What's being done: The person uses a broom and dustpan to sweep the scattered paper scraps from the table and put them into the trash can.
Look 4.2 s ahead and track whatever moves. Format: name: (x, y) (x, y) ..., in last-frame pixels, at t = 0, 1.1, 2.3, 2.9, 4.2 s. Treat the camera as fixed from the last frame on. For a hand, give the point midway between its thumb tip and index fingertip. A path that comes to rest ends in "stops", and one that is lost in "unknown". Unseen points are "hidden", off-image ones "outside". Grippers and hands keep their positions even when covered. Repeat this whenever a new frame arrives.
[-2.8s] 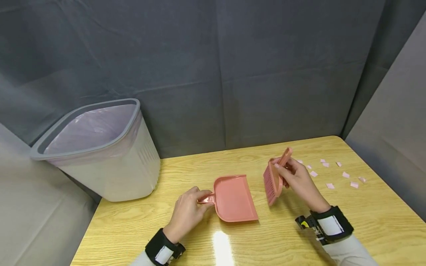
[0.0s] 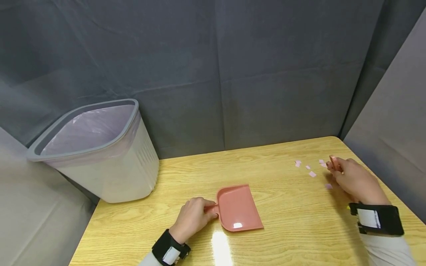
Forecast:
small pink hand broom: (335, 166) (301, 188) (295, 164) (280, 180) (281, 190)
pink paper scrap: (344, 175) (344, 175) (344, 175) (276, 189) (271, 200)
right hand: (333, 169) (289, 176) (291, 167) (276, 182) (273, 187)

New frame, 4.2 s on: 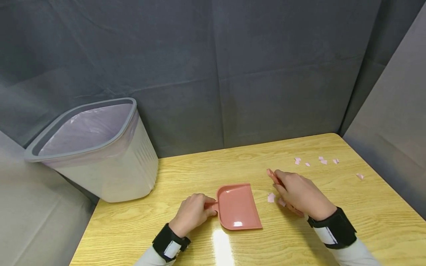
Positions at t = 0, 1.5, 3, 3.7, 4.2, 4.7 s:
pink dustpan: (238, 207) (237, 207) (237, 207) (237, 206) (237, 207) (226, 198)
small pink hand broom: (281, 188) (271, 190) (256, 198) (261, 197) (258, 193) (275, 191)
pink paper scrap: (277, 181) (277, 181) (244, 199) (243, 198) (244, 198) (233, 191)
pink paper scrap: (283, 197) (283, 197) (248, 210) (247, 210) (247, 210) (237, 202)
pink paper scrap: (271, 198) (257, 200) (246, 204) (245, 203) (245, 203) (235, 196)
left hand: (218, 206) (218, 207) (218, 207) (218, 207) (219, 207) (209, 198)
right hand: (273, 185) (261, 182) (248, 184) (254, 188) (256, 177) (267, 180)

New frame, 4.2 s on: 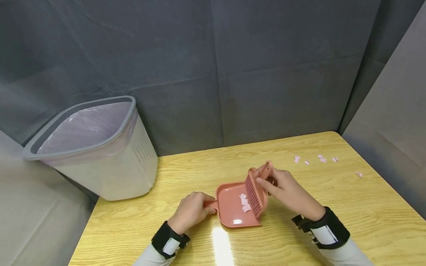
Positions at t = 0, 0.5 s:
pink dustpan: (236, 205) (226, 197)
small pink hand broom: (257, 191) (274, 189)
pink paper scrap: (243, 197) (233, 189)
pink paper scrap: (246, 208) (236, 200)
pink paper scrap: (244, 202) (234, 194)
left hand: (218, 205) (208, 197)
right hand: (255, 175) (266, 179)

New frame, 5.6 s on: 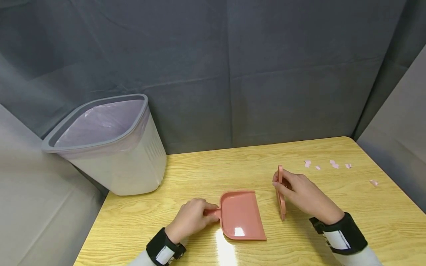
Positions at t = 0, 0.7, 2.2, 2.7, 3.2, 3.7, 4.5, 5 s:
small pink hand broom: (282, 194) (288, 186) (302, 173) (291, 182) (294, 173) (286, 183) (281, 192) (289, 184)
pink paper scrap: (308, 163) (308, 163) hidden (283, 190) stops
right hand: (273, 183) (284, 171) (299, 177) (293, 184) (294, 178) (284, 189) (280, 189) (285, 185)

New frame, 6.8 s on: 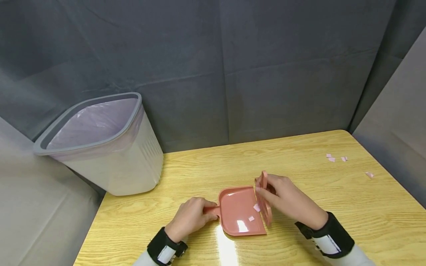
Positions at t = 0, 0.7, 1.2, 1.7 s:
small pink hand broom: (264, 199) (274, 196) (258, 202) (269, 190)
pink paper scrap: (257, 208) (256, 209) (248, 209) (243, 210)
right hand: (257, 188) (265, 186) (251, 191) (266, 176)

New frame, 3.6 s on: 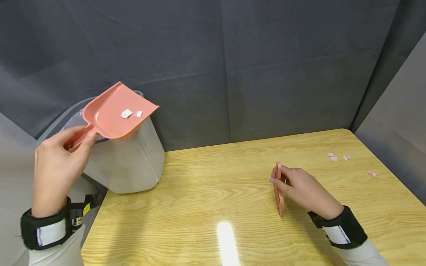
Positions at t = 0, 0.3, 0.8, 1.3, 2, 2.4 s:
pink dustpan: (118, 111) (106, 110) (83, 105) (88, 106) (58, 85) (122, 105)
pink paper scrap: (126, 114) (115, 112) (100, 130) (93, 129) hidden hidden
pink paper scrap: (138, 114) (128, 112) (112, 121) (107, 124) hidden hidden
left hand: (96, 131) (83, 129) (63, 125) (67, 122) (45, 117) (102, 134)

